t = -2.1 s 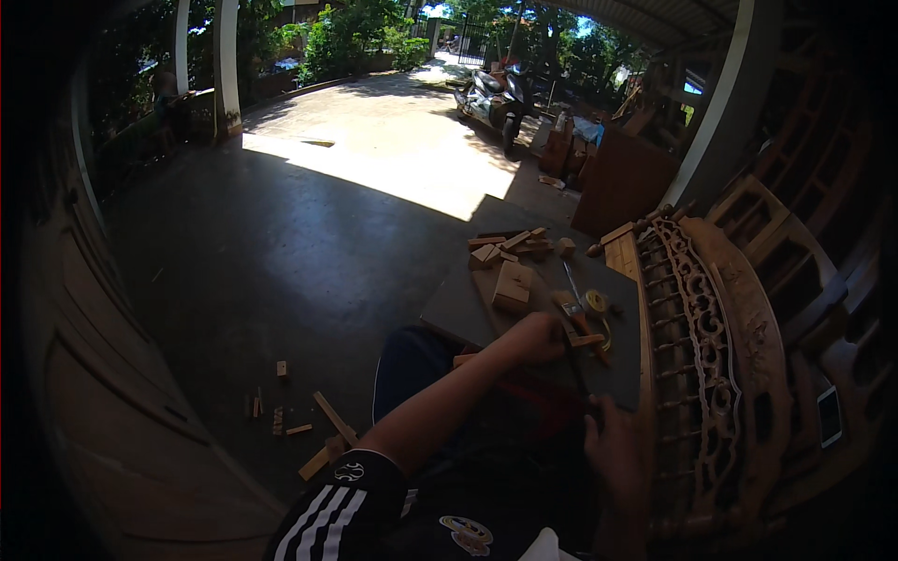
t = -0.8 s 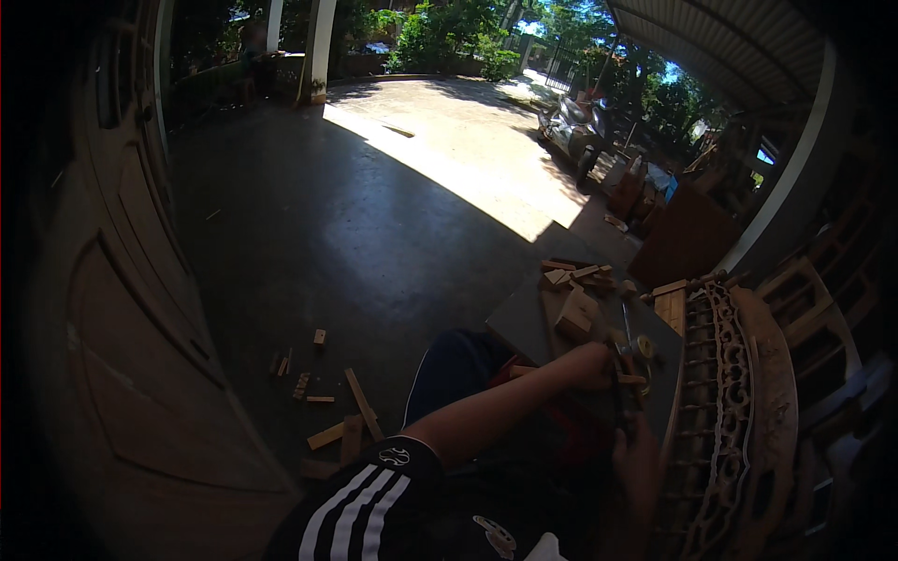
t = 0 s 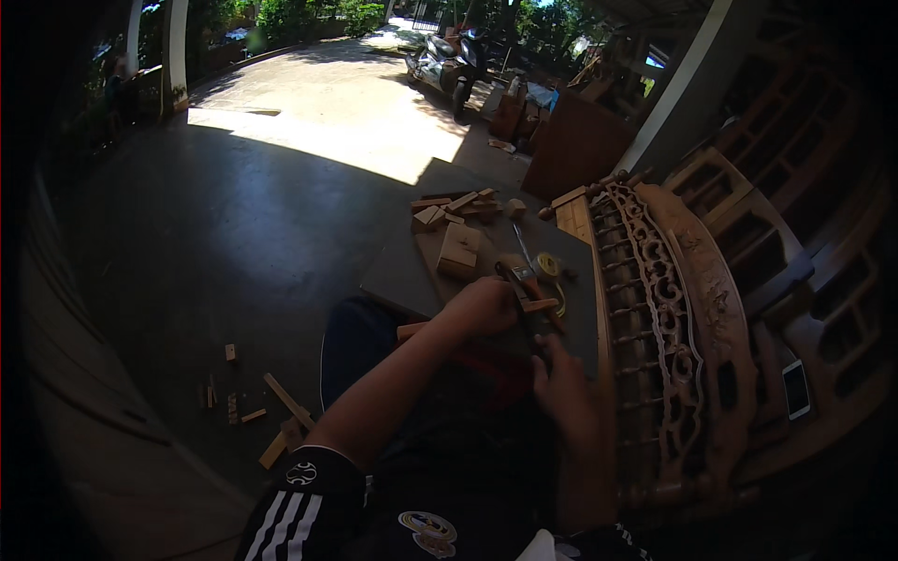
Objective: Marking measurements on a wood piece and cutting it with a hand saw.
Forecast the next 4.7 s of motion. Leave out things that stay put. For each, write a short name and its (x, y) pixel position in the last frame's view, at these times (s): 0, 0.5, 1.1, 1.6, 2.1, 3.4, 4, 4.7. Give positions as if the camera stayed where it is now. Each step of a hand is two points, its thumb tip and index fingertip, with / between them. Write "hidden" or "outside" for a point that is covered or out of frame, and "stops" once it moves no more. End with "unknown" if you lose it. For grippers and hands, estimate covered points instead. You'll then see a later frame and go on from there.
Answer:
dark metal hand file: (525, 317) (527, 326) (528, 327) (530, 327) (521, 308) (541, 340) (540, 338) (523, 318)
left hand: (513, 312)/(507, 304) (513, 315)/(505, 310) (511, 313)/(502, 310) (515, 321)/(507, 319) (509, 307)/(501, 304) (517, 306)/(511, 290) (519, 305)/(510, 285) (506, 300)/(499, 293)
right hand: (538, 362)/(541, 344) (543, 373)/(548, 357) (541, 369)/(542, 358) (538, 367)/(538, 355) (532, 351)/(532, 341) (554, 388)/(554, 374) (552, 389)/(551, 375) (544, 363)/(544, 356)

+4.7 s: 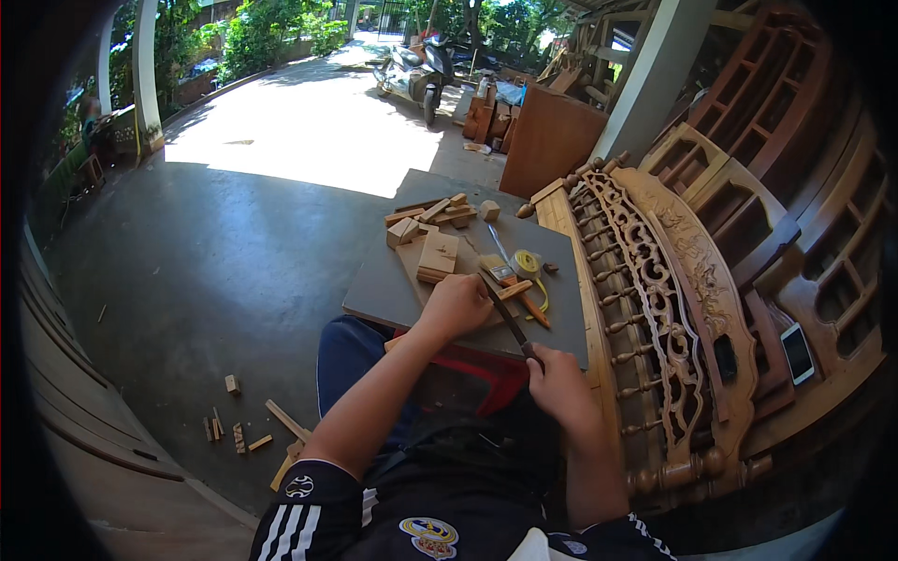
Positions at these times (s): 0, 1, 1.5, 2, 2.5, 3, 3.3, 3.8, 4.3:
dark metal hand file: (507, 317) (517, 333) (512, 327) (521, 343) (507, 312) (513, 324) (514, 324) (506, 310) (515, 329)
right hand: (532, 359)/(532, 351) (538, 386)/(536, 357) (533, 376)/(529, 347) (545, 398)/(542, 367) (526, 362)/(521, 335) (533, 369)/(527, 341) (535, 374)/(530, 345) (529, 356)/(523, 329) (533, 368)/(526, 339)

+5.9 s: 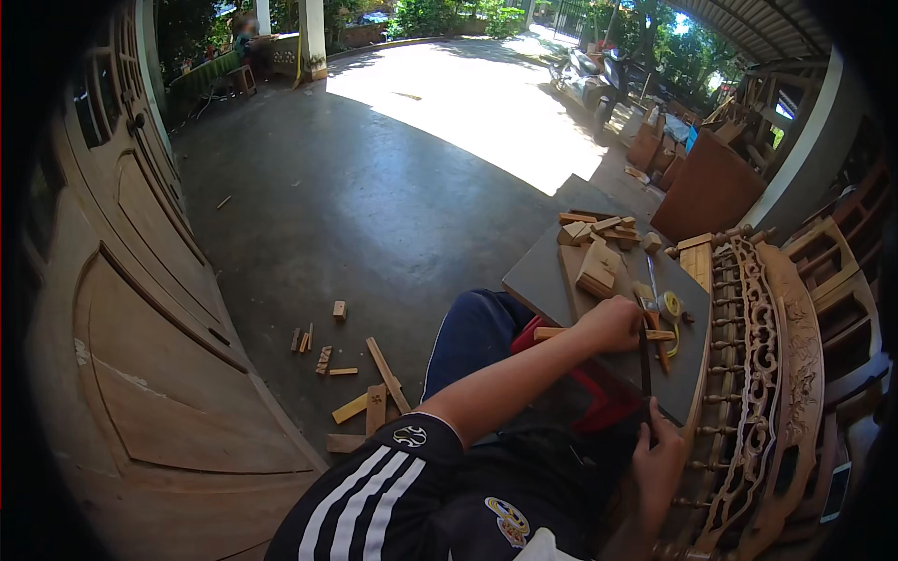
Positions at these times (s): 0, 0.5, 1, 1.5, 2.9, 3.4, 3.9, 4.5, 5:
dark metal hand file: (645, 372) (644, 354) (639, 318) (635, 328) (632, 323) (635, 321) (637, 326) (629, 317) (627, 317)
right hand: (646, 418)/(654, 388) (646, 399)/(651, 369) (646, 373)/(649, 342) (637, 385)/(640, 359) (619, 377)/(633, 346) stops

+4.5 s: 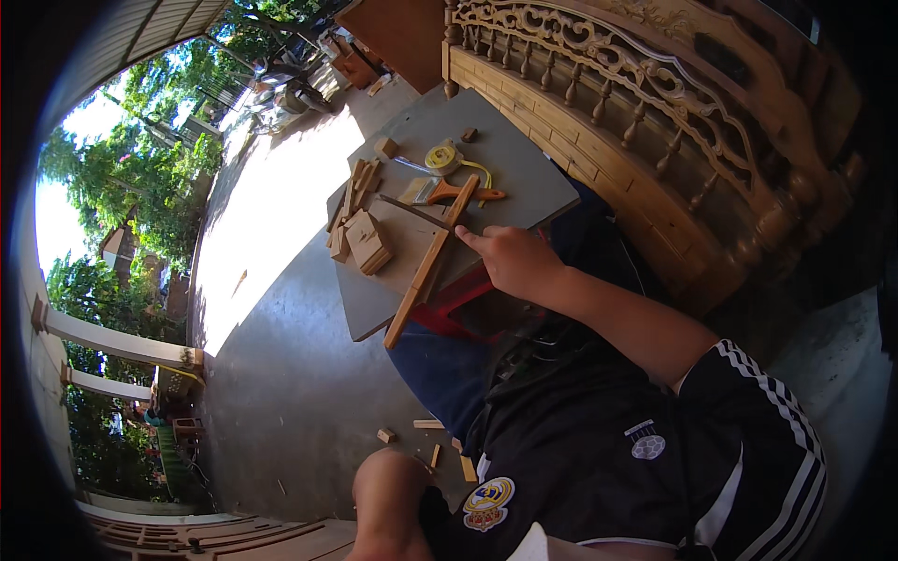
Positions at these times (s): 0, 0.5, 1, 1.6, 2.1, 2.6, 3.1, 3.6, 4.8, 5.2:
dark metal hand file: (434, 220) (435, 220) (438, 207) (438, 203) (439, 200) (481, 231) (464, 214) (479, 233) (432, 207) (464, 227)
long narrow wooden strip: (431, 258) (429, 254) (449, 241) (442, 233) (446, 229) (440, 230) (443, 229) (438, 243) (439, 241) (433, 247)
left hand: outside (421, 239)/(419, 232) (462, 222)/(454, 218) (458, 211)/(449, 206) (463, 211)/(453, 205) (458, 210)/(448, 203) (459, 209)/(451, 207) (448, 219)/(442, 220) stops
right hand: (493, 250)/(467, 224) (491, 245)/(462, 222) (498, 232)/(468, 208) unknown

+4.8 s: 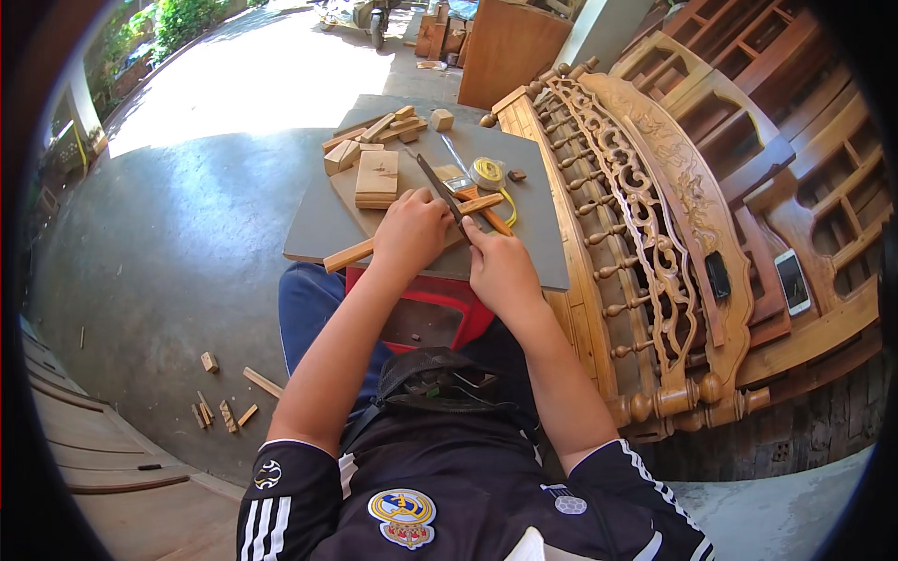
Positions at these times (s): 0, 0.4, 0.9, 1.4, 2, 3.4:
dark metal hand file: (448, 201) (469, 241) (478, 252) (456, 223) (457, 214) (454, 201)
right hand: (476, 251)/(466, 223) (504, 299)/(491, 266) (510, 316)/(498, 280) (489, 283)/(480, 248) (484, 263)/(475, 233) (477, 247)/(469, 217)

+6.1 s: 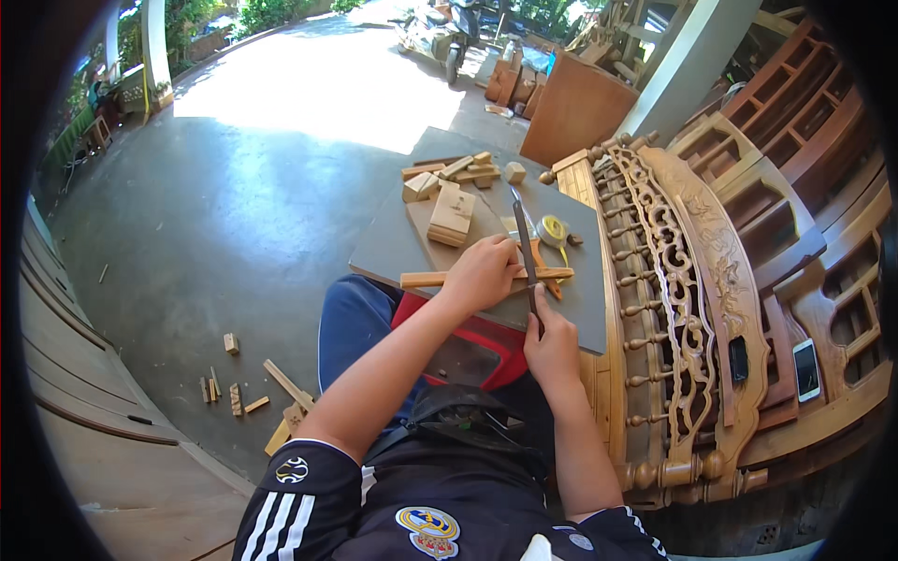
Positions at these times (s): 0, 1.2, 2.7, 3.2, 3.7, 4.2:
dark metal hand file: (528, 258) (525, 261) (540, 298) (540, 291) (522, 258) (518, 254)
long narrow wooden strip: (485, 276) (487, 274) (491, 262) (494, 258) (487, 258) (486, 257)
left hand: (519, 272)/(511, 269) (520, 276)/(519, 259) stops
right hand: (532, 318)/(537, 284) (533, 315)/(537, 279) (552, 351)/(555, 315) (549, 336)/(550, 303) (536, 306)/(535, 275) (537, 301)/(536, 271)

